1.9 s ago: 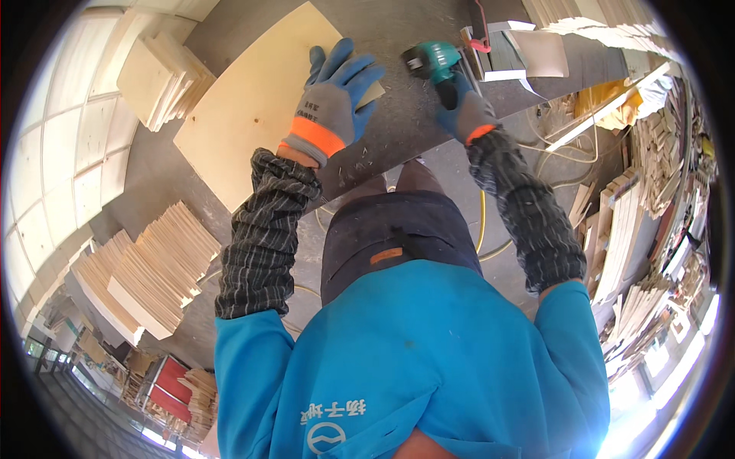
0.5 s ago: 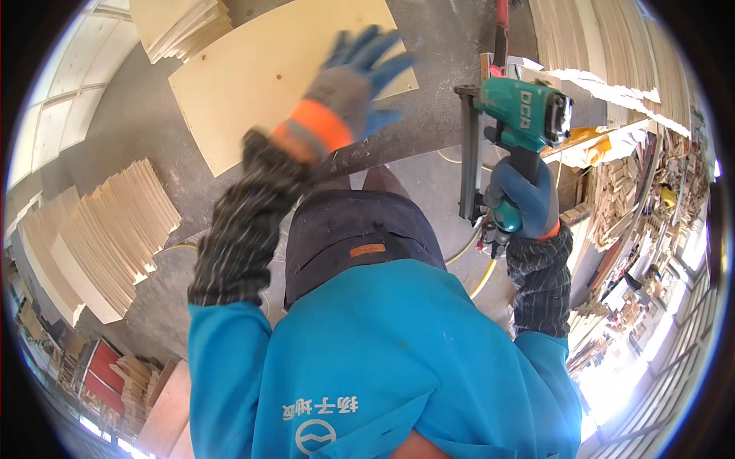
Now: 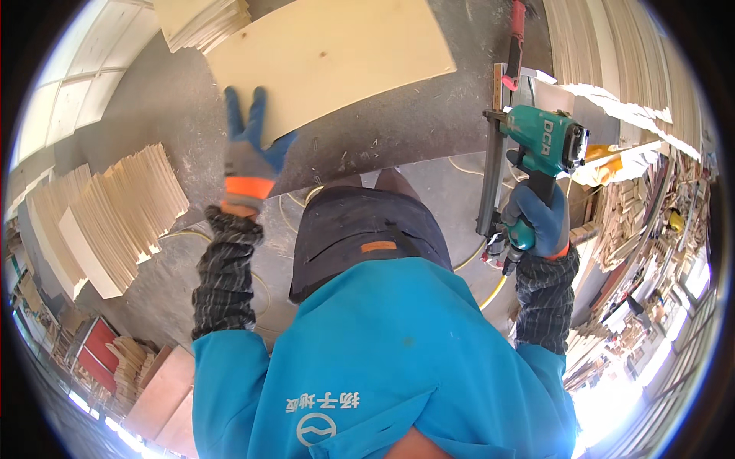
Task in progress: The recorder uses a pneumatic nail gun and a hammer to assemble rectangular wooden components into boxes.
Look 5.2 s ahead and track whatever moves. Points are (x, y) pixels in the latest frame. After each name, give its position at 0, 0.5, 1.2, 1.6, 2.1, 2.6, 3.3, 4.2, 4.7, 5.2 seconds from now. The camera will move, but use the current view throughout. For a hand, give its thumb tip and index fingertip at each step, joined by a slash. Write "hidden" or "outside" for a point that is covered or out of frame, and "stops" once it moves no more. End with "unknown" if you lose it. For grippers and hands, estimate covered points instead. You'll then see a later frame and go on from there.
teal pneumatic nail gun: (537, 149) (441, 95) (389, 103) (373, 109) (382, 106) (408, 97) (451, 83) (504, 73) (541, 78) (554, 107)
rectangular plywood box: (331, 62) (361, 39) (360, 39) (360, 39) (360, 39) (360, 39) (360, 39) (360, 39) (360, 39) (366, 75)
left hand: (293, 129)/(263, 89) (331, 108)/(303, 66) (326, 109)/(309, 68) (327, 112)/(312, 68) (326, 110)/(312, 68) (326, 110)/(312, 69) (323, 111)/(309, 70) (322, 112)/(307, 72) (317, 115)/(304, 71) (274, 120)/(289, 83)
right hand: (525, 194)/(513, 165) (442, 150)/(435, 138) (396, 161)/(393, 145) (382, 168)/(378, 150) (389, 165)/(385, 149) (413, 152)/(402, 129) (454, 136)/(443, 116) (503, 113)/(498, 120) (537, 114)/(532, 125) (546, 143)/(539, 151)

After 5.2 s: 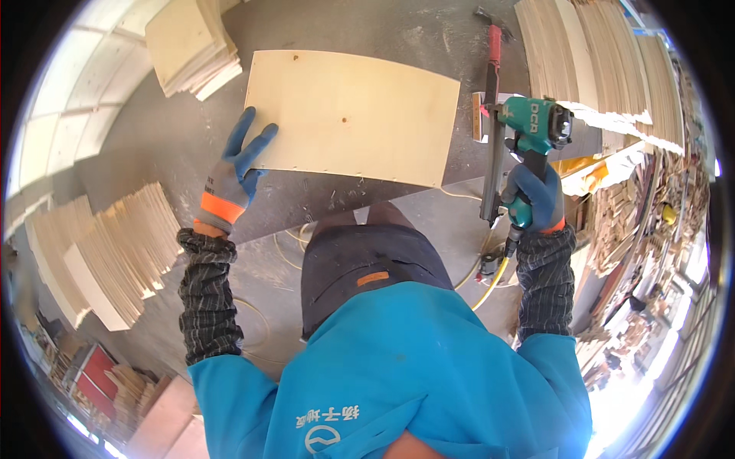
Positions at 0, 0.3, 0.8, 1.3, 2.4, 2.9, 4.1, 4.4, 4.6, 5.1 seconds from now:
teal pneumatic nail gun: (528, 133) (522, 158) (516, 175) (495, 154) (479, 134) (440, 132) (413, 140) (417, 143) (392, 148) (380, 150)
rectangular plywood box: (349, 117) (352, 78) (343, 61) (346, 72) (352, 79) stops
left hand: (265, 163)/(277, 129) (249, 81)/(266, 45) (384, 143)/(391, 111) (348, 136)/(345, 104) (346, 142)/(344, 108) (340, 142)/(349, 106) unknown
right hand: (522, 170)/(516, 178) (514, 193)/(503, 176) (508, 213)/(498, 191) (491, 197)/(481, 189) (475, 180)/(459, 161) (443, 183)/(431, 166) (414, 196)/(404, 170) (418, 200)/(408, 173) (395, 203)/(387, 177) (385, 206)/(379, 180)

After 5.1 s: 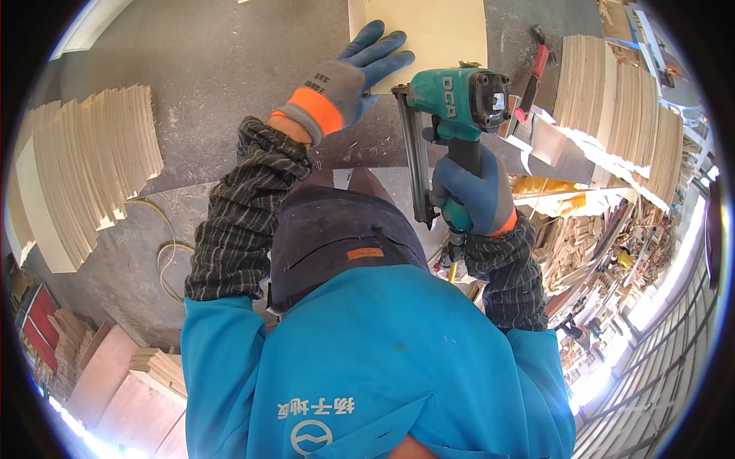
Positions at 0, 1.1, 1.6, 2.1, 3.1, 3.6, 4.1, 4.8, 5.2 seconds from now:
teal pneumatic nail gun: (452, 110) (511, 213) (510, 216) (527, 162) (510, 102) (525, 103) (540, 108) (548, 110) (556, 112)
rectangular plywood box: (420, 34) (435, 46) (447, 23) (439, 29) (430, 28) stops
right hand: (449, 167)/(433, 141) (496, 240)/(491, 226) (495, 240)/(491, 222) (512, 203)/(500, 185) (509, 147)/(491, 124) (519, 144)/(504, 130) (535, 147)/(517, 124) (542, 145)/(527, 125) (549, 144)/(533, 126)

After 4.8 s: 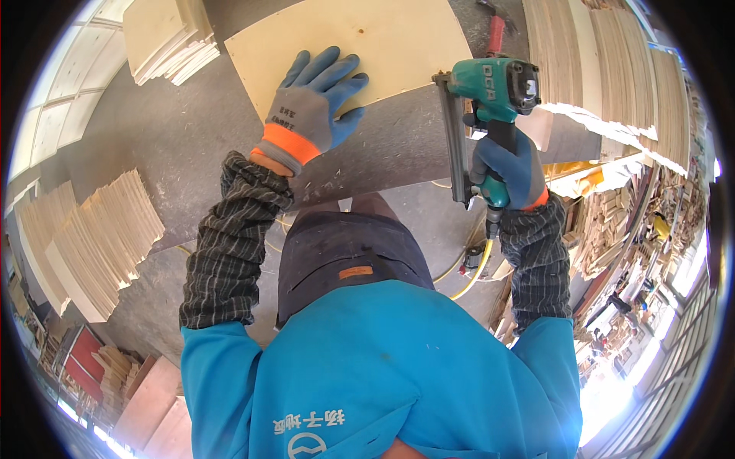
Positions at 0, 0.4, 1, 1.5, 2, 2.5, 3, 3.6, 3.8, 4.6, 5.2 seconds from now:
teal pneumatic nail gun: (489, 99) (505, 97) (506, 95) (540, 113) (395, 131) (345, 142) (343, 142) (370, 135) (374, 135) (461, 123) (534, 52)
rectangular plywood box: (348, 50) (348, 50) (348, 50) (348, 50) (352, 54) (362, 52) (367, 49) stops
left hand: (358, 105)/(364, 79) (356, 106)/(363, 78) (354, 105)/(363, 79) (354, 105)/(361, 76) (288, 142)/(280, 113) (291, 140)/(285, 113) (293, 138)/(287, 116) (293, 139)/(286, 116) (293, 140)/(286, 117) (294, 138)/(287, 115) outside
right hand: (487, 145)/(471, 123) (499, 139)/(484, 121) (503, 131)/(489, 122) (529, 159)/(507, 143) (391, 197)/(383, 167) (347, 202)/(342, 169) (345, 202)/(343, 173) (368, 194)/(362, 165) (372, 193)/(365, 162) (447, 179)/(438, 149) (536, 81)/(543, 70)

